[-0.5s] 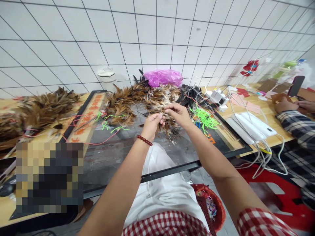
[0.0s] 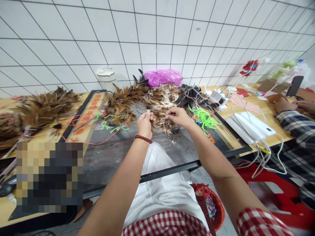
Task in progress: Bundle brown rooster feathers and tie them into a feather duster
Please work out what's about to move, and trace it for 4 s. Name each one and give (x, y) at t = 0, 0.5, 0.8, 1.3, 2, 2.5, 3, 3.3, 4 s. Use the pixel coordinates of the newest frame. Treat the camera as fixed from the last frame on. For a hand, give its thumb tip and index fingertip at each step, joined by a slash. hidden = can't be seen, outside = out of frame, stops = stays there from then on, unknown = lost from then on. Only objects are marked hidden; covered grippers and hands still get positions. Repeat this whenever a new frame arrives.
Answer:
bundle of brown rooster feathers: (153, 121) (152, 121) (153, 121) (152, 121) (152, 121) (157, 121) (161, 123) stops
left hand: (151, 108)/(153, 114) (149, 108)/(151, 114) (150, 108)/(152, 114) (150, 108)/(152, 114) (150, 110)/(152, 114) (154, 112)/(157, 115) (161, 114)/(161, 119) (161, 113)/(161, 118) (163, 114)/(163, 119)
right hand: (167, 117)/(166, 117) (169, 115)/(167, 117) (167, 125)/(166, 126) (168, 117)/(169, 119) (176, 123)/(174, 123) (166, 117)/(161, 118) (165, 117)/(160, 111) stops

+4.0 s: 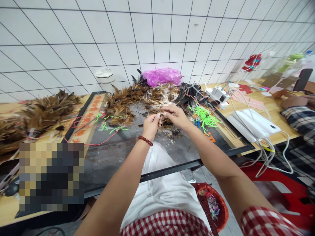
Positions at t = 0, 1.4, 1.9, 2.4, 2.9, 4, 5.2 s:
bundle of brown rooster feathers: (161, 122) (150, 122) (149, 121) (149, 121) (156, 122) (160, 124) (161, 124)
left hand: (161, 114)/(162, 119) (148, 112)/(150, 116) (146, 112)/(148, 115) (146, 111)/(148, 115) (157, 113)/(159, 116) (162, 114)/(163, 120) (166, 115)/(166, 120)
right hand: (164, 114)/(160, 110) (170, 112)/(171, 113) (172, 110)/(171, 107) (169, 110)/(170, 107) (165, 114)/(165, 110) (164, 113)/(165, 115) (163, 112)/(161, 113)

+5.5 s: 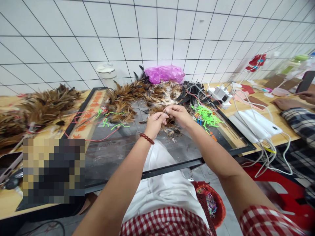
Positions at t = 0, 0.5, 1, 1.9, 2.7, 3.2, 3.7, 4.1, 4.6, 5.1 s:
bundle of brown rooster feathers: (164, 122) (155, 119) (164, 121) (163, 121) (158, 120) (160, 122) stops
left hand: (168, 114)/(168, 118) (151, 107)/(154, 112) (164, 113)/(165, 117) (163, 111)/(164, 116) (156, 108)/(157, 112) (159, 109)/(160, 114) (163, 110)/(163, 115) (163, 111)/(164, 115) (158, 110)/(160, 114) (163, 111)/(163, 112)
right hand: (166, 110)/(164, 112) (173, 116)/(167, 117) (168, 113)/(166, 113) (168, 111)/(167, 109) (165, 112)/(166, 114) (165, 112)/(165, 110) (165, 113)/(167, 114) (168, 113)/(169, 114) (166, 115)/(170, 119) (161, 114)/(164, 119)

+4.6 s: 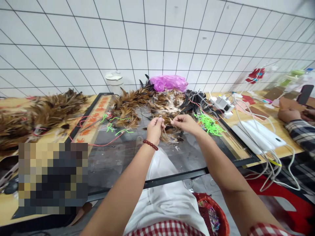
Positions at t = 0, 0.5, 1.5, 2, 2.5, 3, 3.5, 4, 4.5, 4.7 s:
bundle of brown rooster feathers: (163, 129) (165, 131) (152, 125) (161, 129) (162, 130) (164, 131) (165, 133) (166, 126) (170, 131) (169, 132)
left hand: (163, 117)/(164, 121) (167, 118)/(168, 120) (146, 112)/(148, 117) (162, 116)/(161, 119) (162, 115)/(161, 121) (166, 117)/(166, 123) (170, 119)/(169, 125) (167, 118)/(168, 117) (174, 118)/(173, 123) (174, 121)/(172, 126)
right hand: (170, 123)/(173, 126) (166, 122)/(168, 126) (172, 115)/(174, 118) (164, 135)/(165, 131) (170, 118)/(168, 117) (170, 119)/(170, 122) (171, 117)/(168, 114) (172, 116)/(172, 120) (174, 113)/(168, 115) (170, 118)/(170, 123)

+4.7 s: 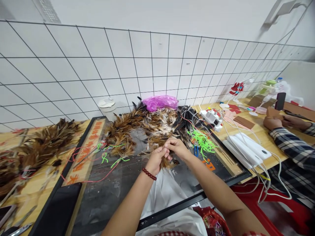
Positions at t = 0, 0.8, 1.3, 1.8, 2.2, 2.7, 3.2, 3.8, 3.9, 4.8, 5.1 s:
bundle of brown rooster feathers: (165, 159) (178, 138) (173, 144) (158, 140) (154, 139) (149, 135) (146, 135) (149, 136) (153, 138) (161, 141) (164, 142)
neon green string: hidden hidden hidden hidden hidden hidden hidden (201, 138) (198, 135) (203, 126) (194, 127)
left hand: (168, 147)/(167, 152) (146, 138)/(153, 139) (176, 138)/(178, 141) (162, 129)/(162, 135) (158, 126)/(159, 132) (153, 124)/(154, 129) (150, 122)/(151, 128) (154, 124)/(155, 130) (158, 125)/(159, 132) (167, 130)/(168, 137) (169, 131)/(170, 137)
right hand: (165, 146)/(165, 148) (188, 127)/(187, 129) (174, 137)/(173, 137) (196, 128)/(195, 129) (195, 129)/(194, 129) (194, 128)/(195, 126) (195, 131)/(194, 129) (203, 135)/(204, 136) (199, 138)/(200, 137) (206, 123)/(205, 124) (196, 124)/(197, 125)

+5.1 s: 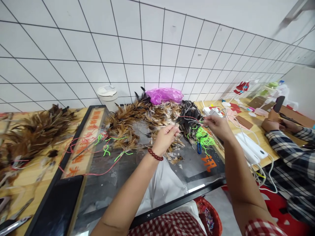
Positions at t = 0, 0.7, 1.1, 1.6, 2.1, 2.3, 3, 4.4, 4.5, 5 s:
bundle of brown rooster feathers: (173, 139) (170, 142) (171, 141) (166, 139) (170, 140) (170, 140) (172, 139) (171, 142) (169, 142) (168, 141)
neon green string: (201, 125) (175, 130) (175, 130) (170, 132) (174, 131) (170, 132) (167, 127) (170, 138) (169, 138) (168, 134)
left hand: (179, 127)/(179, 133) (180, 131)/(177, 136) (178, 131)/(177, 137) (167, 129)/(167, 135) (173, 131)/(172, 138) (167, 131)/(168, 135) (174, 128)/(175, 133) (170, 130)/(173, 134) (168, 128)/(170, 132) (167, 128)/(164, 132)
right hand: (204, 121)/(204, 123) (177, 131)/(173, 129) (176, 130)/(174, 130) (176, 133)/(171, 133) (175, 133)/(173, 136) (172, 136)/(172, 139) (173, 132)/(173, 133) (176, 133)/(176, 132) (170, 141)/(176, 136) (172, 135)/(174, 137)

